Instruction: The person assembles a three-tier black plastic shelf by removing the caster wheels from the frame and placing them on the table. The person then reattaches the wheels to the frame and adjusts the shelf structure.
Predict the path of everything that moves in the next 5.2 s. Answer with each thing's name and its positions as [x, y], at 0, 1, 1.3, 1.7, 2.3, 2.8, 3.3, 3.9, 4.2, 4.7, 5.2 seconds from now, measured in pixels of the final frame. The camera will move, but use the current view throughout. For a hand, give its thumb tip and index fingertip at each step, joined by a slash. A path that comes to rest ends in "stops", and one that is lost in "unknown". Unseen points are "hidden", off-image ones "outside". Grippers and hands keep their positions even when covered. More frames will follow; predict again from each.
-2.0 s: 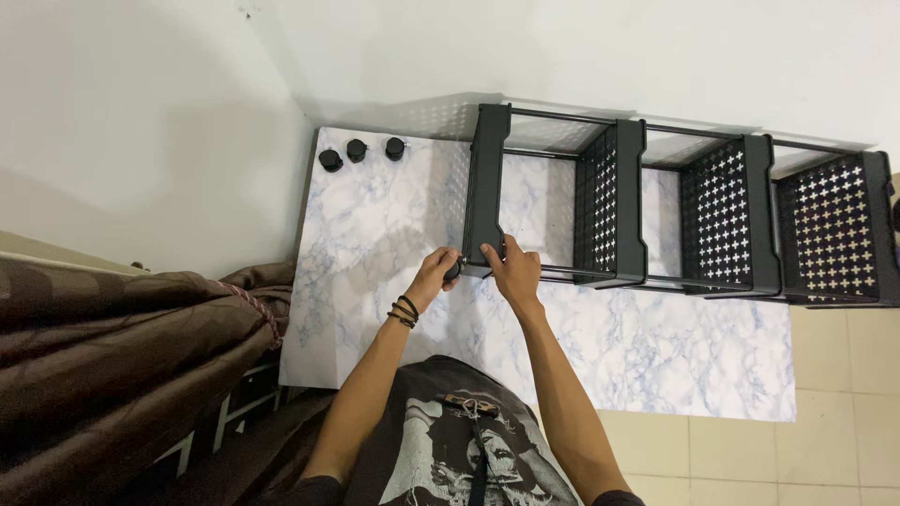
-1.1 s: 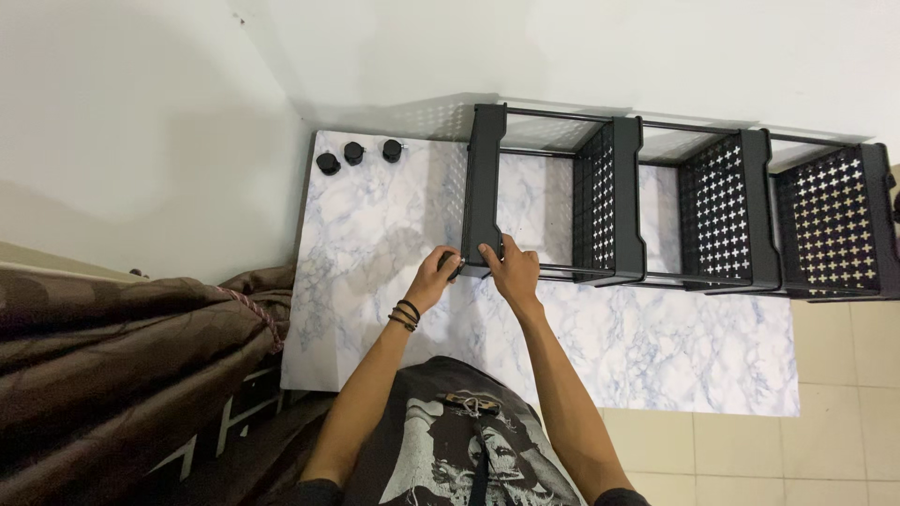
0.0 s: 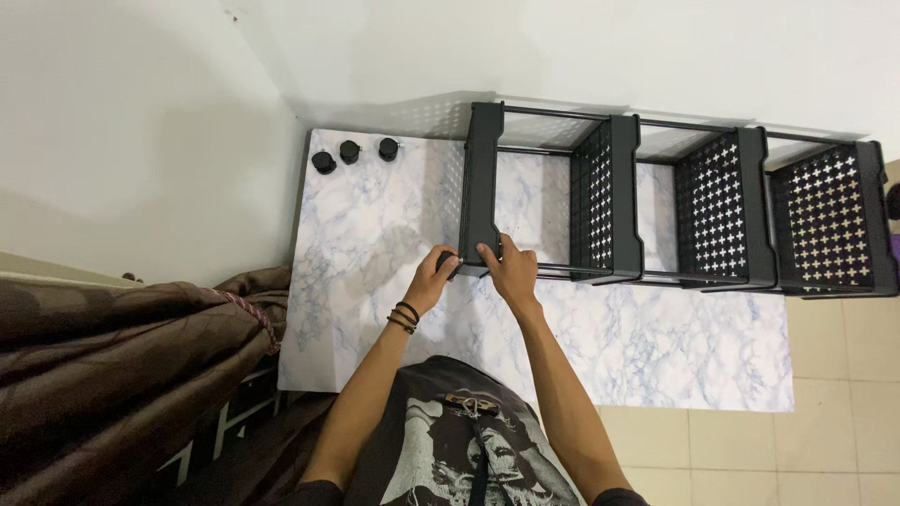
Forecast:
black caster wheel: [447, 263] [447, 264] [449, 263] [448, 264] [448, 262] [446, 265] [447, 266] [446, 265] [447, 266] [446, 269] [424, 268]
left hand: [455, 258]/[455, 258] [455, 257]/[456, 258] [456, 260]/[455, 258] [454, 256]/[457, 258] [456, 261]/[452, 256] [452, 256]/[456, 257] [453, 261]/[454, 257] [453, 257]/[455, 257] [450, 257]/[456, 260] [448, 253]/[456, 261] [425, 255]/[433, 258]

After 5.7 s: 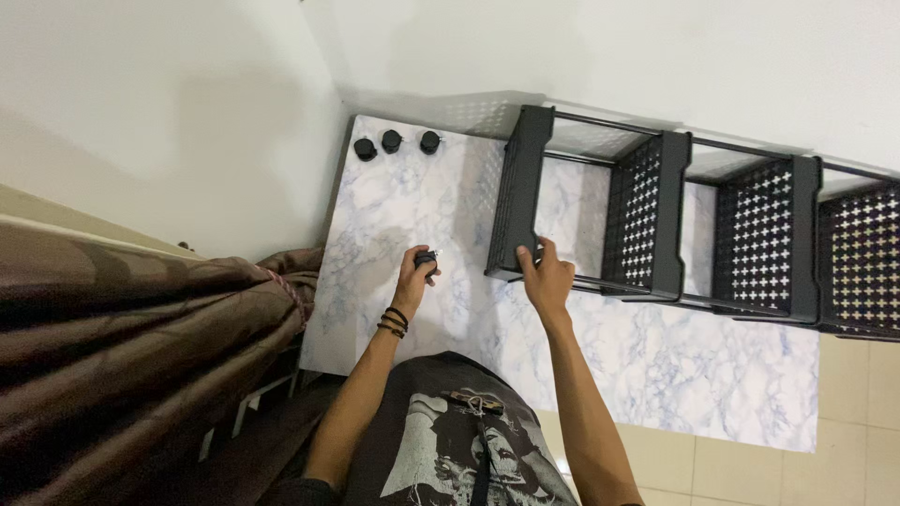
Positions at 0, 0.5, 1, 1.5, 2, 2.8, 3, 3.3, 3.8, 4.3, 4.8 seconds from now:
black caster wheel: [425, 260] [381, 219] [353, 166] [349, 157] [356, 162] [369, 173] stops
left hand: [432, 262]/[429, 249] [396, 221]/[383, 213] [369, 168]/[352, 163] [362, 164]/[347, 161] [363, 173]/[344, 164] [478, 251]/[467, 232] [514, 244]/[488, 215] [527, 242]/[489, 203] stops
right hand: [520, 249]/[539, 238] [480, 228]/[505, 206] [418, 230]/[429, 208] [408, 231]/[419, 212] [430, 257]/[439, 241] [543, 291]/[548, 284] [543, 269]/[550, 259] [521, 271]/[523, 270] [518, 271]/[521, 270] [518, 270]/[525, 273] [516, 274]/[526, 276]

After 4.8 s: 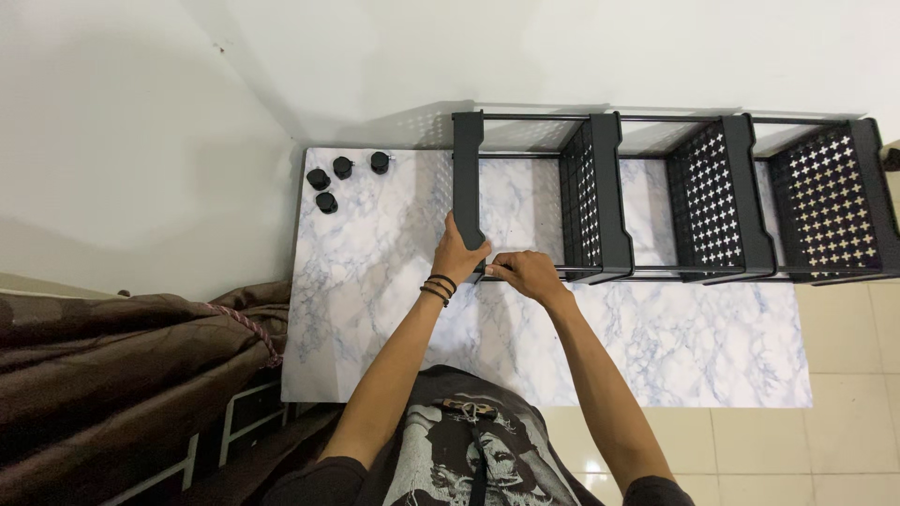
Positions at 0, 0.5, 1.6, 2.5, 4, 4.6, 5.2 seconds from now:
left hand: [488, 244]/[450, 208] [485, 261]/[443, 223] [485, 249]/[444, 223] [485, 250]/[447, 226] [485, 250]/[445, 227] [504, 279]/[501, 261] [487, 305]/[484, 299]
right hand: [484, 271]/[496, 271] [483, 289]/[497, 292] [480, 286]/[494, 292] [483, 288]/[500, 282] [488, 289]/[515, 287] [506, 280]/[516, 279] [508, 301]/[522, 303]

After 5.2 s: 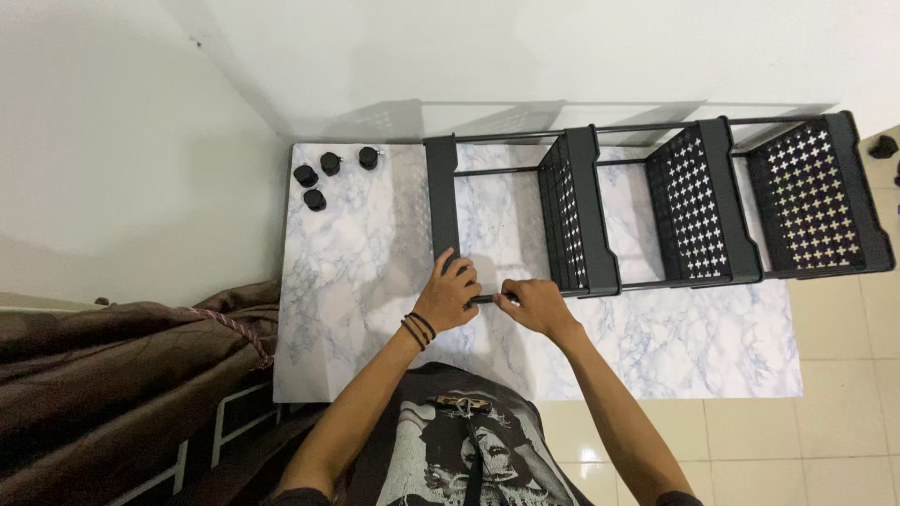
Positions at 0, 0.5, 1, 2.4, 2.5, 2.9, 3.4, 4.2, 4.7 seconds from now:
black plastic tiered shelf: [640, 209] [626, 235] [613, 252] [615, 249] [615, 250] [618, 253] stops
left hand: [474, 301]/[471, 295] [453, 326]/[450, 320] [446, 349]/[440, 340] [442, 204]/[426, 171] [442, 204]/[426, 171] [442, 205]/[427, 171] [442, 205]/[426, 176] stops
right hand: [495, 297]/[509, 299] [473, 322]/[489, 325] [462, 344]/[481, 351] [442, 180]/[461, 196] [441, 182]/[465, 198] [444, 185]/[464, 194] [441, 181]/[473, 197] [443, 183]/[462, 189] [457, 184]/[469, 184]

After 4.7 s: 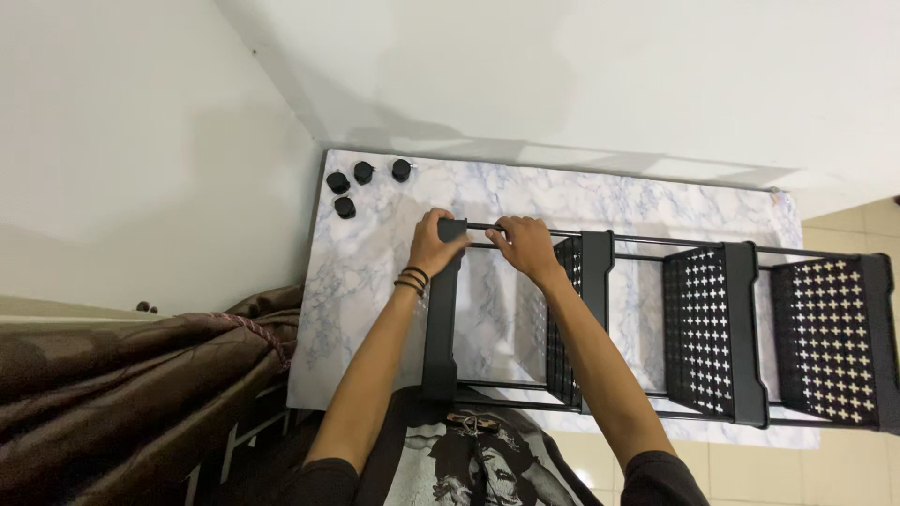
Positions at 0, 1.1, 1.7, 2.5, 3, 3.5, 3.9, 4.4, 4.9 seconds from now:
left hand: [468, 241]/[450, 221] [458, 208]/[470, 231] [474, 225]/[474, 228] [470, 229]/[471, 230] [472, 229]/[468, 232] [535, 239]/[542, 223] [567, 245]/[563, 236] [557, 243]/[552, 240] [575, 240]/[558, 250]
right hand: [486, 232]/[498, 231] [474, 235]/[491, 247] [473, 244]/[485, 233] [470, 245]/[484, 239] [477, 242]/[489, 238] [591, 242]/[616, 241] [589, 242]/[598, 253] [593, 243]/[598, 261] [593, 242]/[599, 265]

